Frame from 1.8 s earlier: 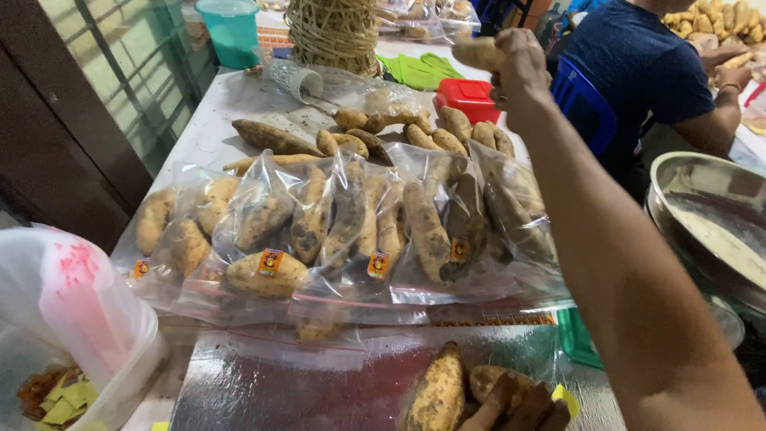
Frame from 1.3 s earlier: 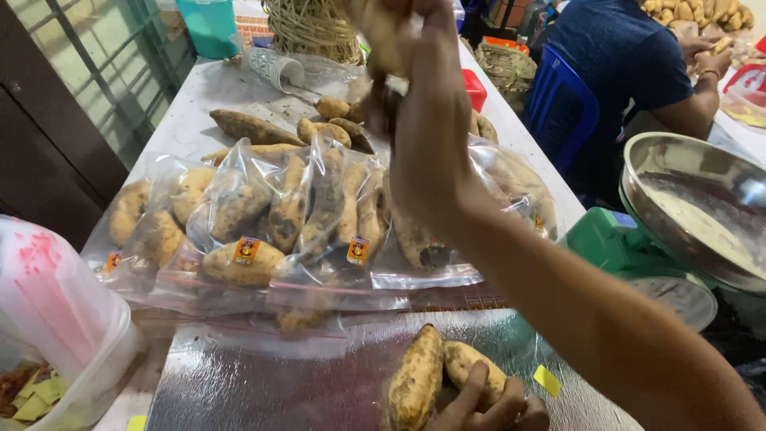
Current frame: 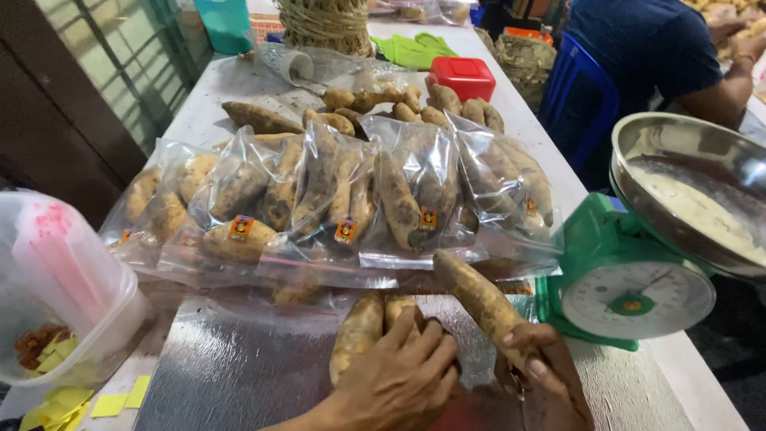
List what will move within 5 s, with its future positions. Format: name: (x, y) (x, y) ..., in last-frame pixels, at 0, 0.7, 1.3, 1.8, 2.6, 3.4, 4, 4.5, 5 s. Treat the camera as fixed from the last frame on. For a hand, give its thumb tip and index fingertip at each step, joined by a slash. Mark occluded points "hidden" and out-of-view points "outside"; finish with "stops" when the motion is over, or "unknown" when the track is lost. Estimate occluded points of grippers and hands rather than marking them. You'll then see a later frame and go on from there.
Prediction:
long slender sweet potato: (491, 306) (486, 309) (476, 313) (469, 334) (481, 316) (477, 369) (484, 405) (463, 375) (464, 357)
large sweet potato with pointed tip: (357, 339) (337, 331) (291, 349) (280, 368) stops
short plump sweet potato: (405, 320) (376, 320) (342, 329) stops
left hand: (450, 371)/(436, 370) (379, 368)/(402, 334) (384, 403)/(373, 330) (445, 357)/(467, 314) (457, 391)/(451, 377) (457, 382)/(476, 347) (479, 399)/(482, 377) (486, 416)/(447, 365) (473, 411)/(505, 391)
right hand: (534, 365)/(510, 350) (531, 363)/(510, 347) (524, 365)/(502, 351) (507, 367)/(482, 349) (534, 339)/(502, 304) (528, 372)/(481, 342) outside/(472, 395) (464, 392)/(469, 347) (473, 388)/(480, 353)

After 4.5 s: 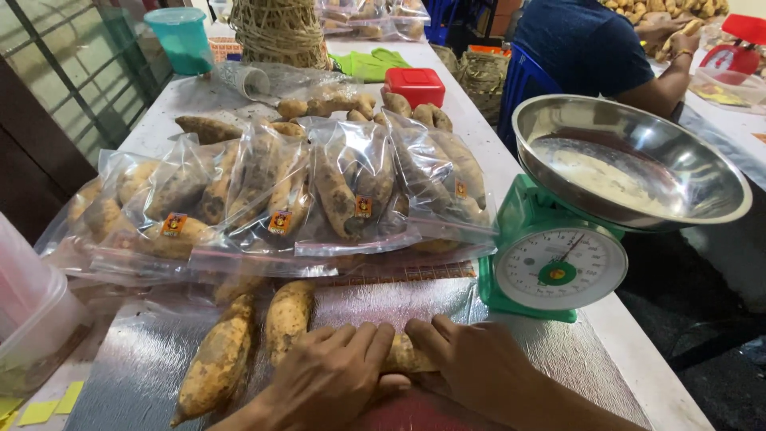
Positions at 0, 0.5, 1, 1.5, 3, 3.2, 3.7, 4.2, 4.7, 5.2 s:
long slender sweet potato: (402, 353) (399, 333) (417, 333) (398, 346) (405, 355) (411, 355) (414, 356) (407, 342) (405, 341) (414, 338)
left hand: (416, 385)/(383, 343) (395, 376)/(428, 355) (392, 366)/(422, 335) (381, 352)/(393, 312) (412, 384)/(409, 330) (406, 385)/(408, 330) (406, 402)/(426, 390) (397, 356)/(400, 313) (396, 358)/(392, 316) (397, 362)/(404, 320)
right hand: (409, 374)/(413, 329) (417, 368)/(423, 333) (414, 362)/(423, 327) (436, 366)/(417, 320) (427, 376)/(422, 329) (410, 385)/(418, 324) (411, 392)/(413, 341) (412, 373)/(415, 318) (412, 368)/(417, 318) (408, 375)/(414, 314)

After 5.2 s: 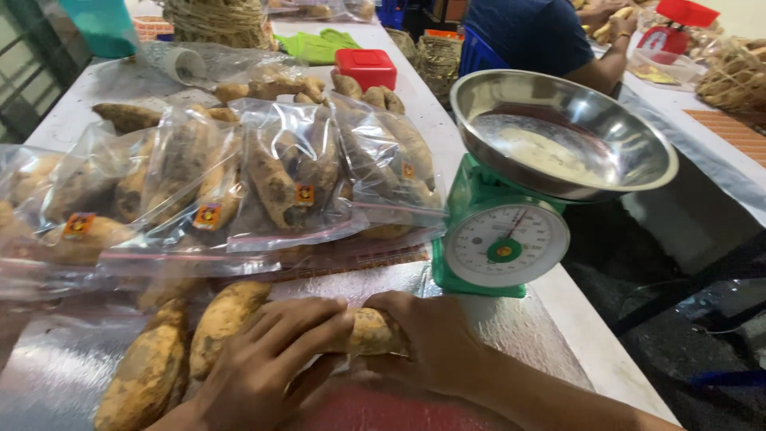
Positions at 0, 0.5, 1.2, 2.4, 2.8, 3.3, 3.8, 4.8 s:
long slender sweet potato: (363, 332) (359, 330) (357, 329) (355, 330) (354, 329) (363, 357) (362, 350) (361, 332)
left hand: (343, 359)/(348, 314) (338, 348)/(344, 309) (333, 341)/(340, 311) (337, 351)/(344, 302) (339, 353)/(344, 300) (346, 392)/(358, 351) (346, 383)/(358, 327) (350, 369)/(344, 313)
right hand: (358, 371)/(365, 306) (357, 371)/(363, 310) (354, 372)/(363, 313) (357, 370)/(367, 305) (361, 361)/(368, 302) (372, 368)/(367, 327) (351, 388)/(369, 330) (391, 347)/(383, 305)

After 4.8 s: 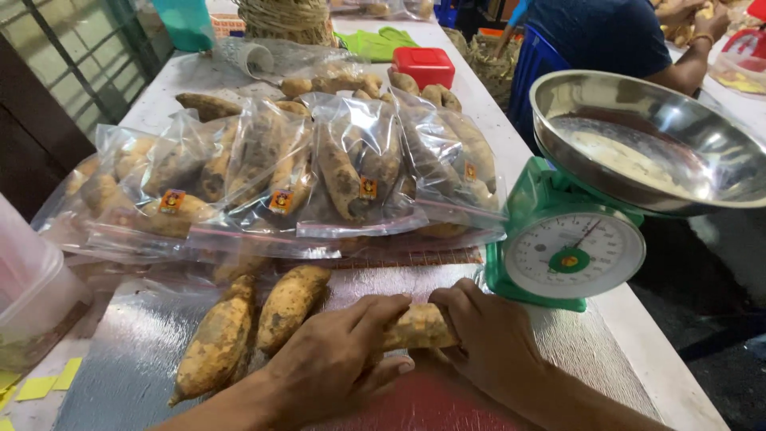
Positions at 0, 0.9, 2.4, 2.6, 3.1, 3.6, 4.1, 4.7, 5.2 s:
long slender sweet potato: (414, 327) (409, 357) (425, 329) (425, 323) (420, 326) (422, 327) (418, 331) (414, 331) (408, 332)
left hand: (407, 362)/(405, 307) (409, 386)/(409, 332) (407, 358)/(409, 322) (409, 355)/(408, 317) (413, 356)/(412, 316) (405, 339)/(411, 317) (402, 345)/(408, 319) (409, 362)/(407, 312) (407, 362)/(404, 309)
right hand: (439, 346)/(435, 304) (426, 370)/(425, 339) outside (481, 321)/(461, 308) (420, 358)/(416, 297) (422, 359)/(417, 307) (413, 360)/(417, 311) (418, 360)/(414, 307) (414, 357)/(411, 304)

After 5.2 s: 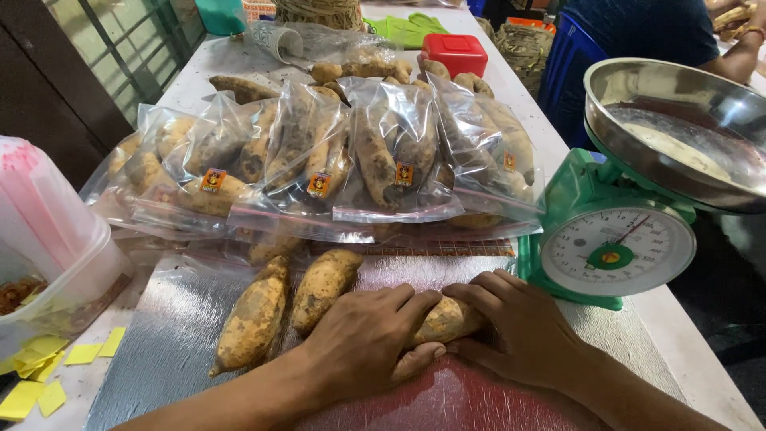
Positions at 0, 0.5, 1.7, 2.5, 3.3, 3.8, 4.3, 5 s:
long slender sweet potato: (440, 321) (437, 320) (445, 311) (441, 300) (442, 302) (443, 296) (442, 297) (436, 302)
left hand: (440, 350)/(438, 298) (445, 356)/(434, 294) (434, 337)/(442, 295) (420, 320)/(441, 285) (415, 320)/(440, 283) (417, 313)/(440, 279) (423, 318)/(441, 280) (426, 330)/(441, 287)
right hand: (445, 346)/(443, 293) (448, 344)/(446, 293) (460, 321)/(452, 293) (671, 360)/(680, 383) (672, 354)/(667, 372) (614, 337)/(610, 344) unknown

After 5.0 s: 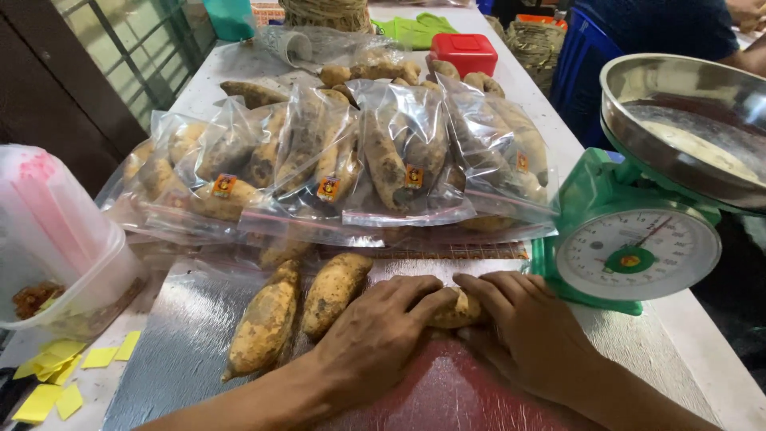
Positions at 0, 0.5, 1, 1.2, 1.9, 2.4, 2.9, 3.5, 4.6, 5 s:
long slender sweet potato: (448, 308) (463, 335) (467, 338) (466, 338) (463, 333) (465, 325) (465, 325) (468, 326) (458, 325) (464, 320)
left hand: (438, 337)/(453, 292) (460, 361)/(464, 307) (458, 358)/(456, 313) (449, 343)/(456, 315) (458, 362)/(449, 346) (455, 341)/(457, 297) (453, 343)/(459, 298) (453, 337)/(461, 322) (447, 355)/(456, 303) (451, 340)/(454, 319)
right hand: (461, 334)/(456, 279) (470, 352)/(467, 312) (459, 380)/(466, 316) (457, 380)/(466, 313) (456, 366)/(470, 321) (459, 359)/(470, 308) (460, 355)/(472, 305) (457, 358)/(471, 314) (459, 354)/(467, 304) (457, 348)/(467, 302)

